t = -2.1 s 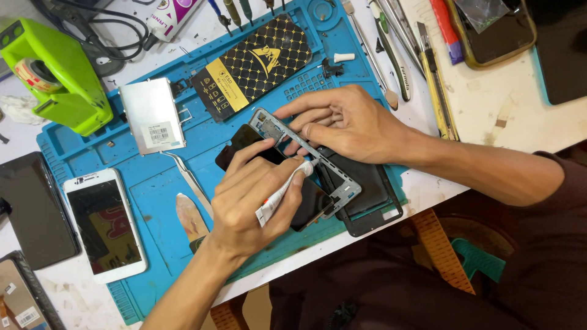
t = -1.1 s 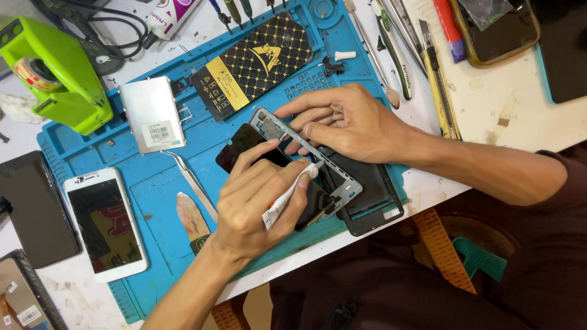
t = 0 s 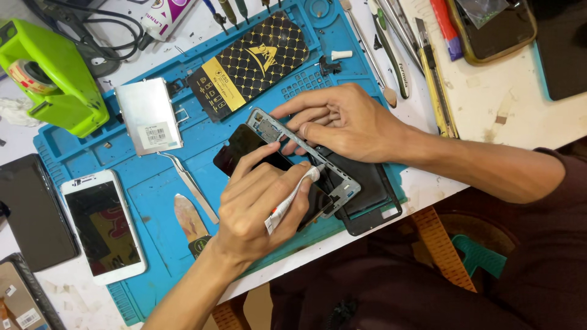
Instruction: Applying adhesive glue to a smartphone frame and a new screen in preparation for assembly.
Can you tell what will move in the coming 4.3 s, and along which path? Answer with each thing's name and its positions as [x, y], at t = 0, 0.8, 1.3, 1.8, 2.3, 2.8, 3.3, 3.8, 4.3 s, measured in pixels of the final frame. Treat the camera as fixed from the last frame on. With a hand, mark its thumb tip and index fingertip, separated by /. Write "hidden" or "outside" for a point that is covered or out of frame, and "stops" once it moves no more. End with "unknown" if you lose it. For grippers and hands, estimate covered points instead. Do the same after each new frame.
white glue tube: [289, 202] [294, 203] [310, 216] [312, 217] [309, 214] [308, 213] [305, 212] stops
left hand: [306, 178]/[308, 173] [311, 179]/[312, 172] [324, 194]/[327, 183] [327, 194]/[329, 183] [324, 192]/[327, 181] [322, 191]/[325, 180] [320, 189]/[323, 177] [318, 186]/[319, 176] [315, 182]/[316, 173]

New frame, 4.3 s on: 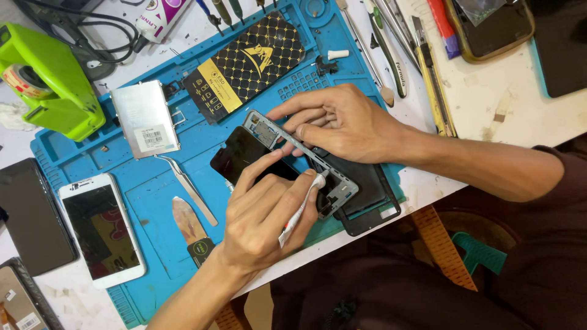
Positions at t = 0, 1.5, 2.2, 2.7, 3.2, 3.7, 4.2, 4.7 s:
white glue tube: [299, 213] [317, 226] [319, 225] [320, 226] [321, 226] [322, 226] [324, 229] [326, 229]
black replacement phone screen: [254, 160] [261, 171] stops
left hand: [312, 184]/[312, 175] [326, 198]/[329, 187] [328, 197]/[331, 186] [329, 199]/[332, 188] [330, 200]/[333, 189] [333, 200]/[336, 190] [334, 202]/[339, 190] [335, 201]/[341, 192]

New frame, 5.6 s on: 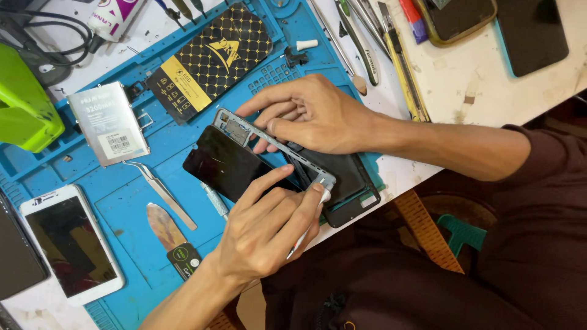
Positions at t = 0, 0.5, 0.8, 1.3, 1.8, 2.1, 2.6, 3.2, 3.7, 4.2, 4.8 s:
white glue tube: [307, 229] [305, 233] [305, 233] [302, 234] [301, 239] [301, 239] [301, 240] stops
left hand: [313, 199]/[318, 187] [314, 203]/[318, 193] [313, 201]/[316, 192] [315, 200]/[314, 195] [316, 202]/[315, 197] [316, 200]/[315, 198] [315, 202]/[313, 201] [315, 201]/[313, 200] [313, 204]/[307, 208] [311, 204]/[305, 213] [311, 204]/[305, 213]

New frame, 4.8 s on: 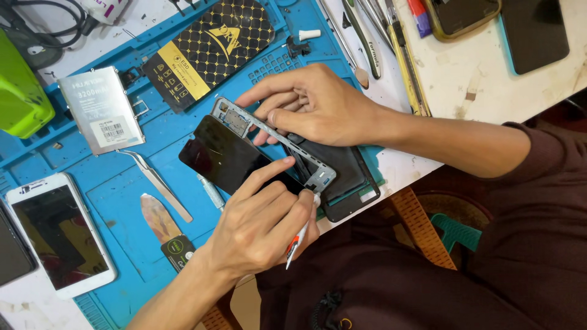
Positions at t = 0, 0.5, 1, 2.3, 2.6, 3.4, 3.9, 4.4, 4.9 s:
white glue tube: [301, 235] [299, 234] [300, 234] [294, 237] [294, 238] [292, 233] [291, 233] stops
left hand: [311, 195]/[305, 204] [311, 194]/[303, 205] [311, 194]/[302, 207] [305, 200]/[297, 214] [304, 201]/[294, 218] [301, 199]/[296, 213] [303, 202]/[296, 215] [302, 205]/[292, 216] [302, 206]/[291, 216]

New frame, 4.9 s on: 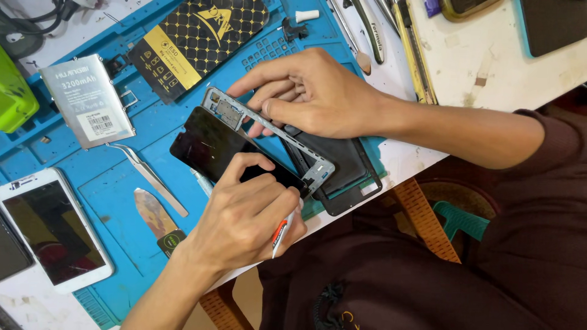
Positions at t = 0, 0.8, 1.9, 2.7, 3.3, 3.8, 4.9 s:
white glue tube: [284, 228] [285, 228] [146, 181] [85, 165] [27, 172] [22, 174] [195, 194]
silver smartphone frame: [269, 136] [270, 136] [270, 136] [254, 144] [213, 121] [197, 127] [240, 161]
black replacement phone screen: [227, 154] [228, 154] [245, 165] [214, 177] [205, 189] [189, 189] [214, 86]
left hand: [300, 199]/[288, 210] [302, 202]/[284, 214] [199, 174]/[215, 177] [112, 156]/[136, 165] [56, 168]/[88, 175] [50, 169]/[85, 176] [222, 189]/[229, 185]
right hand: [264, 104]/[231, 97] [263, 103]/[229, 95] [257, 109]/[224, 97] [241, 130]/[204, 93] [220, 207]/[177, 119] [218, 204]/[159, 108] [250, 138]/[215, 15]

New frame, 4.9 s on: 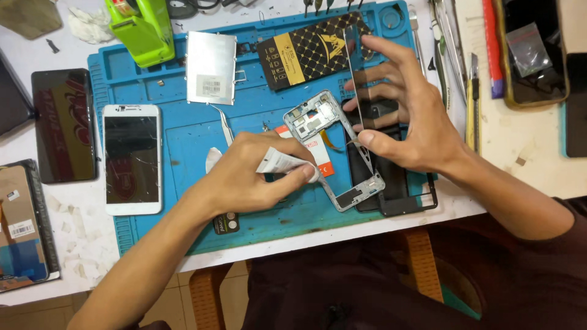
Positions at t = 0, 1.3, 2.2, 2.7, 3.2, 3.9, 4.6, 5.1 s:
white glue tube: [286, 165] [304, 191] [306, 195] [306, 194] [304, 193] stops
black replacement phone screen: [360, 87] [364, 92] [367, 106] stops
left hand: [311, 168]/[314, 168] [328, 193]/[330, 192] [329, 200]/[329, 199] [330, 199]/[331, 200] [327, 195]/[328, 197] [326, 196]/[327, 195] [324, 192]/[326, 190] [325, 191]/[326, 189]
right hand: [357, 135]/[367, 43] [365, 146]/[386, 60] [364, 140]/[385, 62] stops

